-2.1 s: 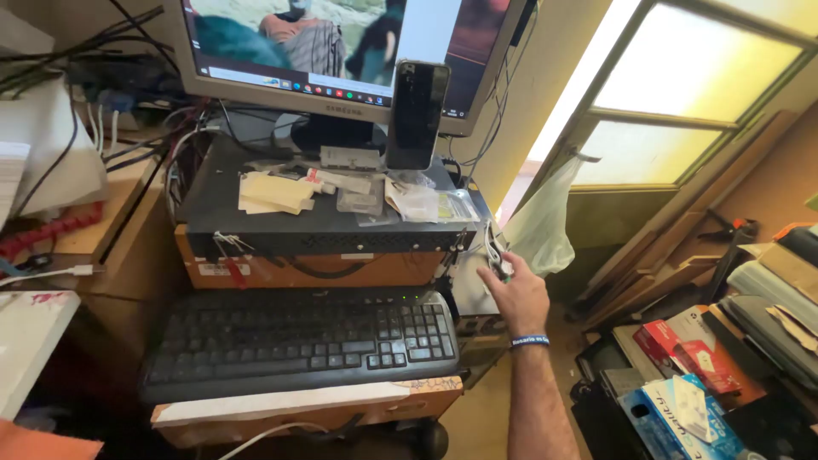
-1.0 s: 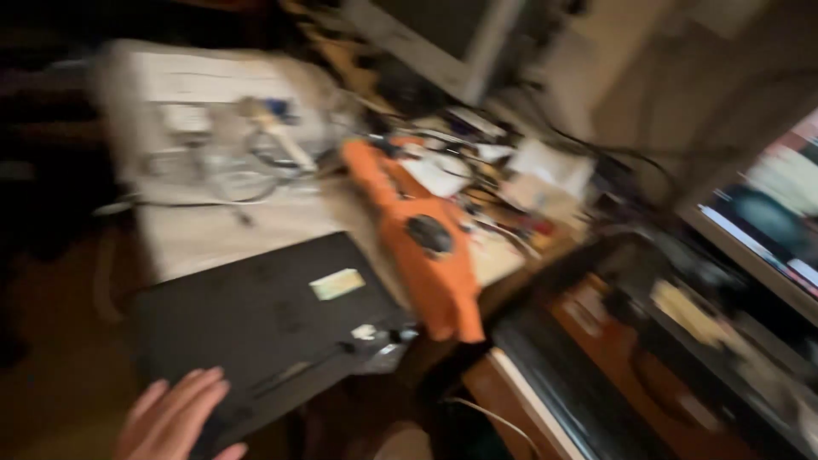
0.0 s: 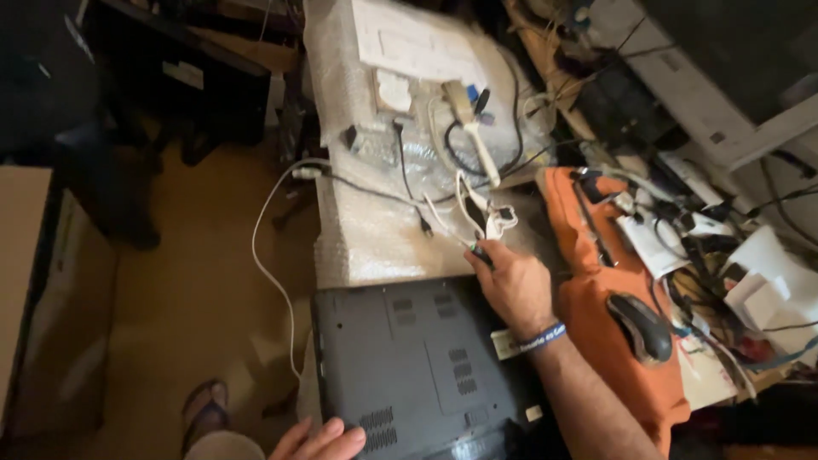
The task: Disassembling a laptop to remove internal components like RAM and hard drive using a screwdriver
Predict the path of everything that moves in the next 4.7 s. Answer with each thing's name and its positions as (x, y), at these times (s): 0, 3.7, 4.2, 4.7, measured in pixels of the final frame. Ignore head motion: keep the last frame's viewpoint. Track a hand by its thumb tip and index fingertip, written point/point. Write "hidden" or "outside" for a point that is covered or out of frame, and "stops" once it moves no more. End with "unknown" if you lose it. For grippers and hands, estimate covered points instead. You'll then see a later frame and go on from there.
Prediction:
green and black screwdriver: (481, 253) outside hidden hidden
right hand: (466, 255)/(480, 244) outside unknown

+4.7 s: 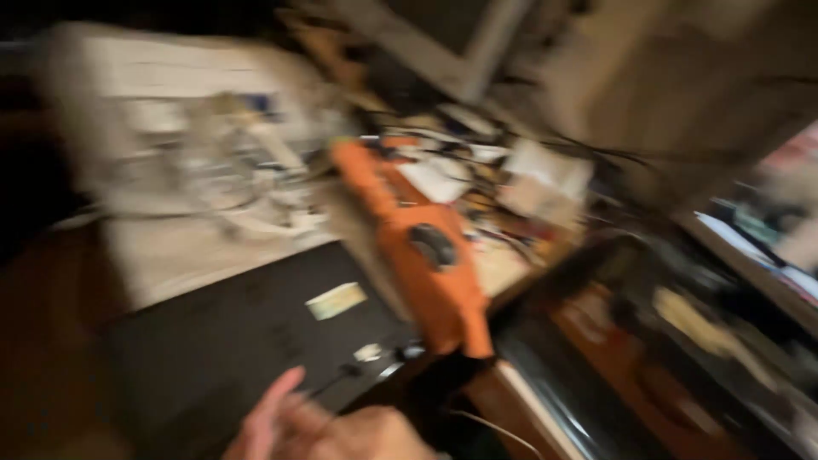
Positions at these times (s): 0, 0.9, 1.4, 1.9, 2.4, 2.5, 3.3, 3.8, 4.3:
green and black screwdriver: hidden outside (350, 414) (352, 315) (351, 308) (340, 305) (350, 256) (404, 314) (398, 308)
small clear plastic case: hidden (253, 436) (254, 439) (251, 400) (232, 394) (221, 384) (168, 223) (176, 222) (176, 222)
left hand: (273, 408)/(292, 382) outside/(294, 375) outside/(299, 399) (247, 435)/(271, 428) (237, 416)/(263, 410) (242, 409)/(260, 396) (170, 233)/(171, 229) (176, 230)/(149, 210) (167, 337)/(169, 313)
right hand: (297, 459)/(266, 411) outside/(296, 433) (322, 401)/(324, 401) (328, 325)/(315, 338) (311, 332)/(304, 310) (297, 330)/(291, 316) (338, 273)/(323, 253) (421, 322)/(409, 312) (412, 305)/(415, 296)

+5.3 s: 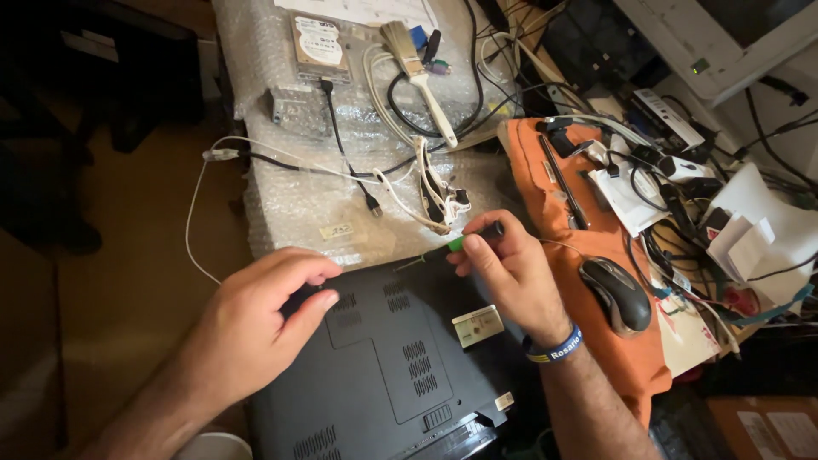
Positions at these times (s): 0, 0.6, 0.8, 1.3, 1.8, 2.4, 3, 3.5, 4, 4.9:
green and black screwdriver: (456, 244) hidden hidden hidden hidden hidden hidden (426, 249) (429, 250) (343, 259)
left hand: (330, 293)/(338, 272) (426, 256)/(417, 251) (422, 248)/(411, 249) (437, 257)/(404, 250) (443, 275)/(415, 239) (438, 267)/(415, 246) (388, 264)/(390, 259) (391, 266)/(398, 263) (359, 237)/(377, 247) (343, 266)/(348, 258)
right hand: (468, 239)/(469, 237) (411, 234)/(451, 222) (404, 247)/(426, 229) (412, 244)/(444, 231) (419, 244)/(425, 232) (412, 232)/(436, 226) (421, 244)/(447, 236) (434, 251)/(431, 235) (437, 258)/(439, 237) (351, 254)/(360, 233)

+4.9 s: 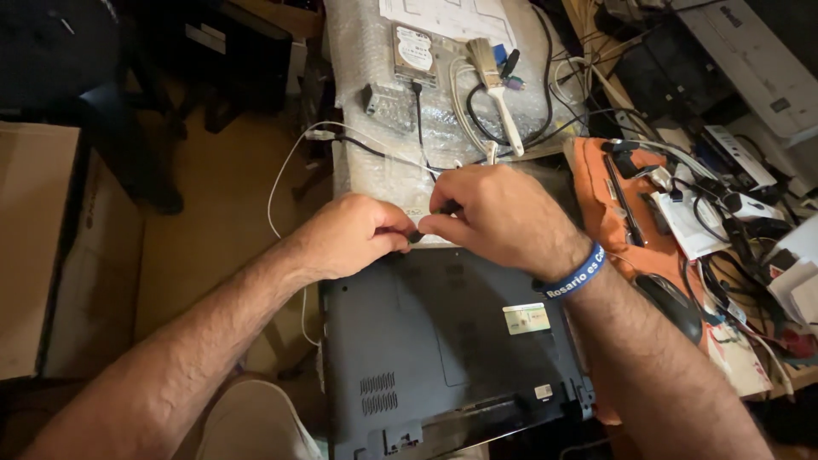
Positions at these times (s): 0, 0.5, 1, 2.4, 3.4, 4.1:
green and black screwdriver: (421, 231) hidden hidden hidden (530, 284) (525, 330)
left hand: (413, 243)/(417, 237) (417, 245)/(409, 243) (419, 254)/(401, 240) (432, 259)/(424, 239) (423, 270)/(421, 261) (468, 252)/(418, 245)
right hand: (429, 227)/(438, 212) (404, 232)/(430, 223) (408, 238)/(427, 228) (412, 228)/(430, 228) (526, 303)/(537, 277) (515, 376)/(515, 349)

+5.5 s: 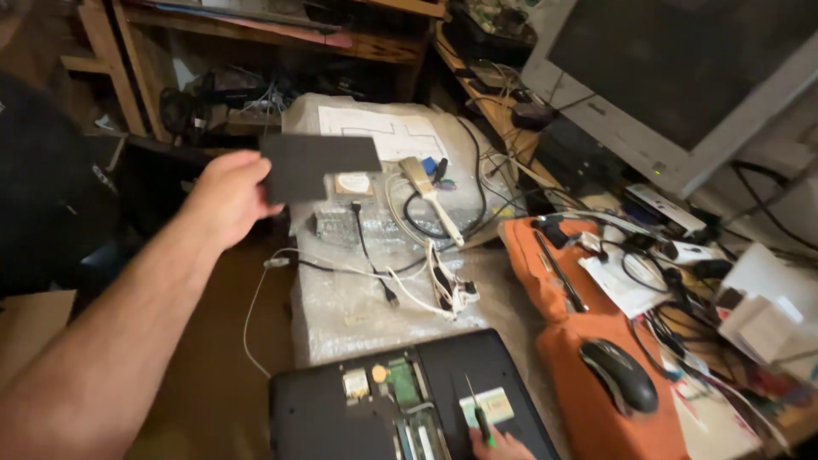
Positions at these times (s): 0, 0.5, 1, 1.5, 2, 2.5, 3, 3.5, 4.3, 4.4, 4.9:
green and black screwdriver: (482, 420) (488, 431) (496, 444) (484, 415) (482, 415) (483, 418) (479, 417) (552, 419) (568, 440) (571, 442) (576, 447)
black laptop: (406, 415) (424, 415) (405, 454) (400, 444) (404, 442) (401, 442) (396, 436) (391, 432) (413, 454) (418, 457) outside
black laptop access cover: (317, 164) (354, 131) (339, 148) stops
left hand: (269, 164)/(275, 159) (320, 130)/(325, 133) (276, 240)/(284, 232) outside outside outside/(286, 450) outside/(279, 448) outside/(279, 435) outside/(307, 437) outside/(311, 448) outside/(312, 437)
right hand: (467, 427)/(479, 426) (588, 362)/(586, 365) outside/(484, 456) outside/(482, 438) outside/(479, 437) outside/(480, 444) outside/(480, 444) outside/(544, 440) outside outside outside

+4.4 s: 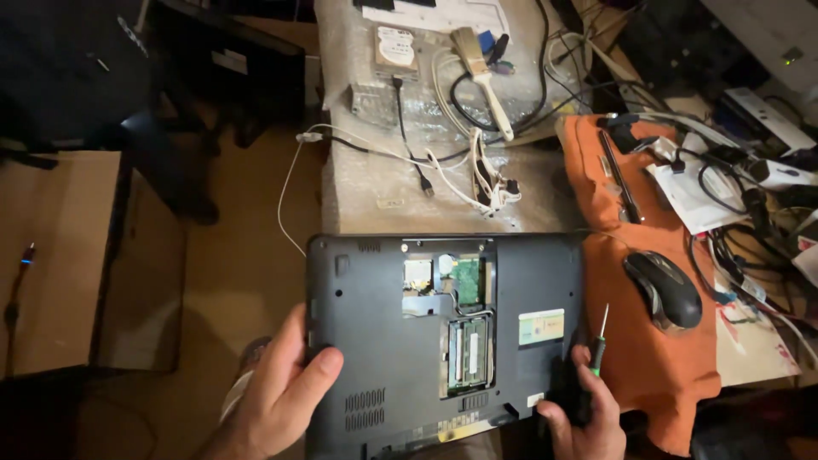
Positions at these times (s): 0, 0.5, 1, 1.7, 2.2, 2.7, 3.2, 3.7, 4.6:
green and black screwdriver: (598, 351) (603, 357) (602, 361) (591, 360) (595, 362) (606, 368) stops
black laptop: (445, 342) (449, 346) (444, 353) (420, 332) (416, 326) (412, 320) (416, 330) (436, 336) (448, 344)
left hand: (335, 352)/(343, 319) (331, 373)/(344, 309) (332, 384)/(333, 322) (313, 355)/(310, 303) (308, 352)/(307, 293) unknown
right hand: (542, 409)/(585, 371) (542, 408)/(588, 373) (538, 412)/(584, 380) (528, 408)/(571, 378) (524, 411)/(578, 379) (533, 409)/(594, 382) (533, 407)/(594, 382) (547, 404)/(603, 377) (555, 409)/(605, 376)

